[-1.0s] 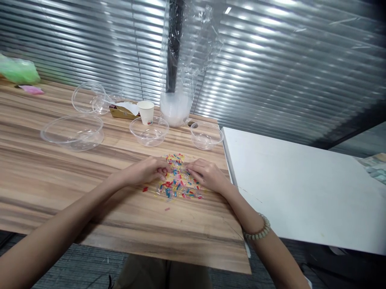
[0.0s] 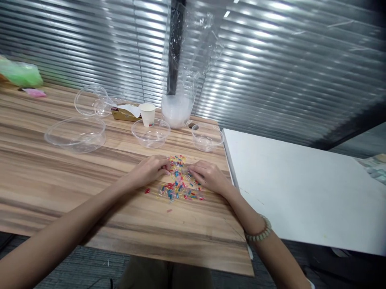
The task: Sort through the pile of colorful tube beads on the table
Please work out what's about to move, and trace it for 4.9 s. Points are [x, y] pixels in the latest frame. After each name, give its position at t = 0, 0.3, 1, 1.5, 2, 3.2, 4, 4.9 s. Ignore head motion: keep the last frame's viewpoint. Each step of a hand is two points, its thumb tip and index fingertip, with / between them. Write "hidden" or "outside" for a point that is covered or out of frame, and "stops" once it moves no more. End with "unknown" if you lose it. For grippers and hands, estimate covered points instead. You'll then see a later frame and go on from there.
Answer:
left hand: [168, 170]/[168, 172] [167, 167]/[167, 169] [165, 166]/[166, 168] [163, 163]/[165, 166] [160, 165]/[162, 169] [163, 166]/[165, 170] [163, 165]/[164, 170] [165, 168]/[169, 172]

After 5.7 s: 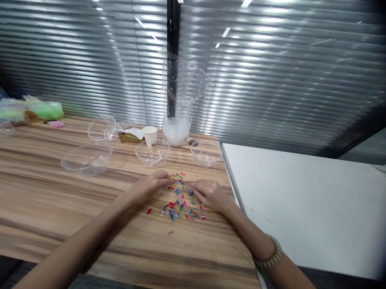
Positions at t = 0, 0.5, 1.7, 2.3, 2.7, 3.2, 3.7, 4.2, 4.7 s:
left hand: [167, 184]/[173, 187] [164, 181]/[170, 186] [146, 199]/[155, 205] [165, 189]/[171, 191] [159, 211]/[160, 207] [162, 223]/[163, 212] [168, 225]/[169, 217] [160, 197]/[165, 203] [166, 201]/[170, 208]

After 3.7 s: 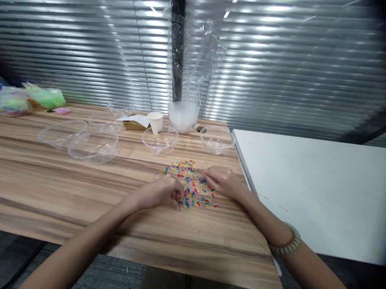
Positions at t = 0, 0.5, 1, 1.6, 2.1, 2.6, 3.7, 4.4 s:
left hand: [179, 211]/[179, 204] [169, 185]/[175, 190] [175, 189]/[180, 195] [175, 195]/[177, 202] [179, 190]/[181, 196] [183, 195]/[184, 200] [162, 186]/[166, 193] [181, 184]/[188, 194]

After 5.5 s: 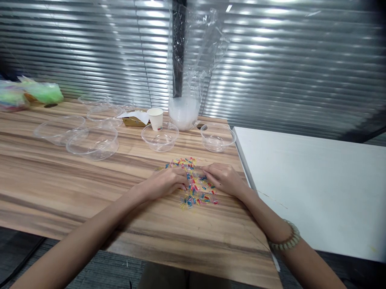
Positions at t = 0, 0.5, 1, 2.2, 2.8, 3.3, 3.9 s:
bunch of red tube beads: hidden [177, 186] [176, 187] [168, 191] [164, 194] stops
left hand: [185, 184]/[187, 192] [179, 176]/[180, 184] [174, 182]/[177, 192] [181, 187]/[169, 191] [181, 184]/[163, 190] stops

